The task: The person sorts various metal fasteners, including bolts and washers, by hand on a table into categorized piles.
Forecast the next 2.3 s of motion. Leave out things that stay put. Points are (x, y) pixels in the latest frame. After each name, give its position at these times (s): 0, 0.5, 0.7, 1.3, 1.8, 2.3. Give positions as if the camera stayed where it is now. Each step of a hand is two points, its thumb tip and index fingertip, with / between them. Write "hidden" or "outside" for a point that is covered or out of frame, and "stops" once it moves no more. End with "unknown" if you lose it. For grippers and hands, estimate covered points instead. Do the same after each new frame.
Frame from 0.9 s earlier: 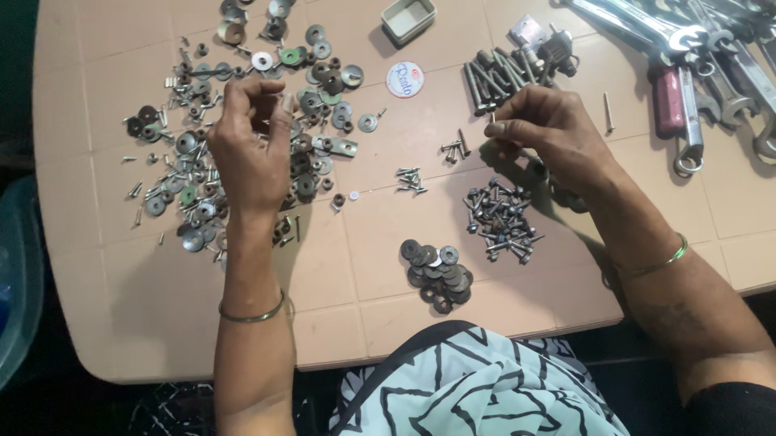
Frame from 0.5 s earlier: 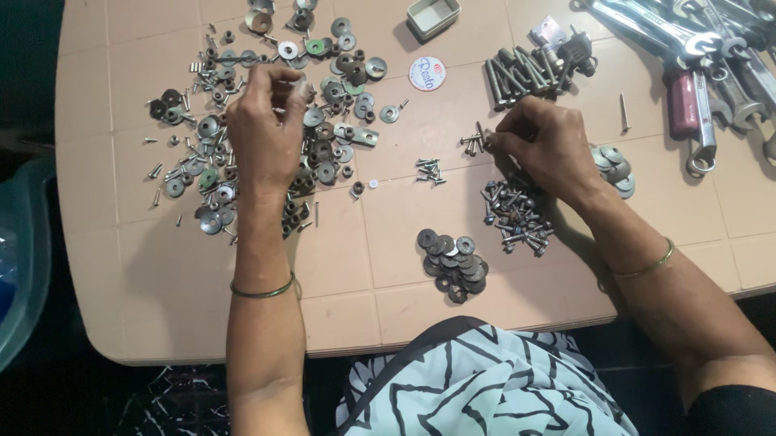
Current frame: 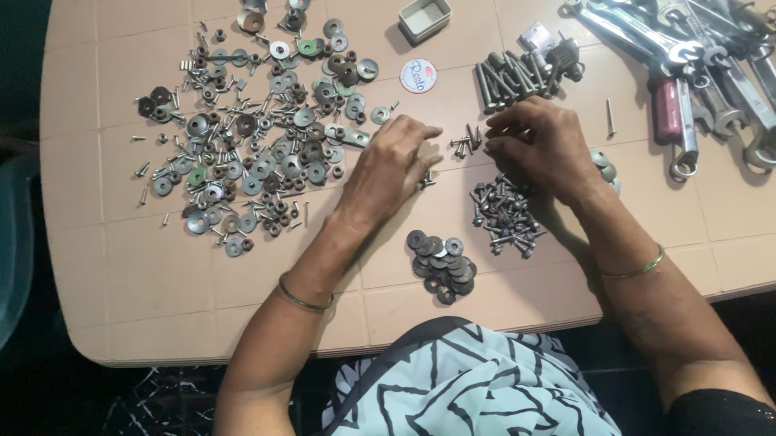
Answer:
small bunch of short silver screws: (460, 147) (471, 152) (473, 155) (473, 167) stops
left hand: (439, 158)/(439, 133) (470, 168)/(462, 142) (467, 168)/(463, 143) (451, 173)/(452, 142) (468, 185)/(467, 153) (467, 186)/(468, 164)
right hand: (491, 145)/(492, 124) (485, 145)/(484, 125) (486, 141)/(482, 121) (499, 149)/(507, 133) (498, 171)/(487, 157) (498, 173)/(483, 159)

